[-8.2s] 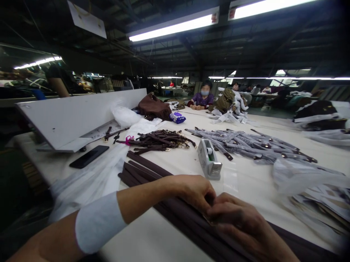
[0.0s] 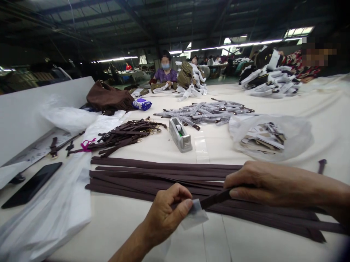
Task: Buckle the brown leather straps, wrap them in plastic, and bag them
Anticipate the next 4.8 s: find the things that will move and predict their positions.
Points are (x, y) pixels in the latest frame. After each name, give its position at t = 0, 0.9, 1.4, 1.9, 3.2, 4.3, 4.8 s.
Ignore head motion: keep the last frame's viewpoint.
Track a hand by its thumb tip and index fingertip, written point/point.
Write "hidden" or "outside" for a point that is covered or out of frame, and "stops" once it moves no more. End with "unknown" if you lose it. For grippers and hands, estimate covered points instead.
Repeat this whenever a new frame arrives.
short brown strap with gold buckle: (219, 198) (206, 196) (207, 204) (211, 197) (198, 195) hidden hidden
long brown leather strap: hidden hidden hidden hidden (216, 196) (188, 189) (192, 193)
translucent plastic sleeve: (194, 214) (193, 198) (202, 206) (200, 201) (191, 200) (179, 203) (179, 202)
left hand: (191, 201)/(191, 201) (192, 191)/(190, 197) (217, 228)/(207, 209) (216, 221)/(205, 214) (211, 218)/(202, 207) (200, 210)/(195, 184) unknown
right hand: (234, 194)/(243, 202) (217, 195)/(226, 205) (224, 207)/(229, 208) (223, 203)/(217, 193) (204, 200)/(209, 203) (196, 204)/(192, 193) unknown

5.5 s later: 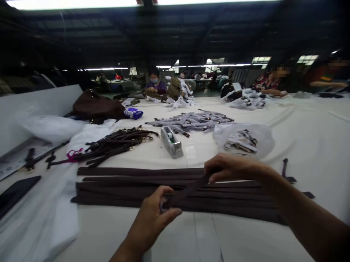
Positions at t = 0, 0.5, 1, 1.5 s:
long brown leather strap: (189, 190) (178, 196) (165, 199) (156, 201)
translucent plastic sleeve: (164, 207) (170, 209) (166, 216) (153, 220)
left hand: (184, 207)/(179, 194) (185, 213)/(178, 189) (171, 200)/(174, 207) (153, 190)/(155, 189)
right hand: (204, 188)/(201, 183) (182, 190)/(178, 187) (168, 197)/(167, 198) (159, 200)/(162, 198)

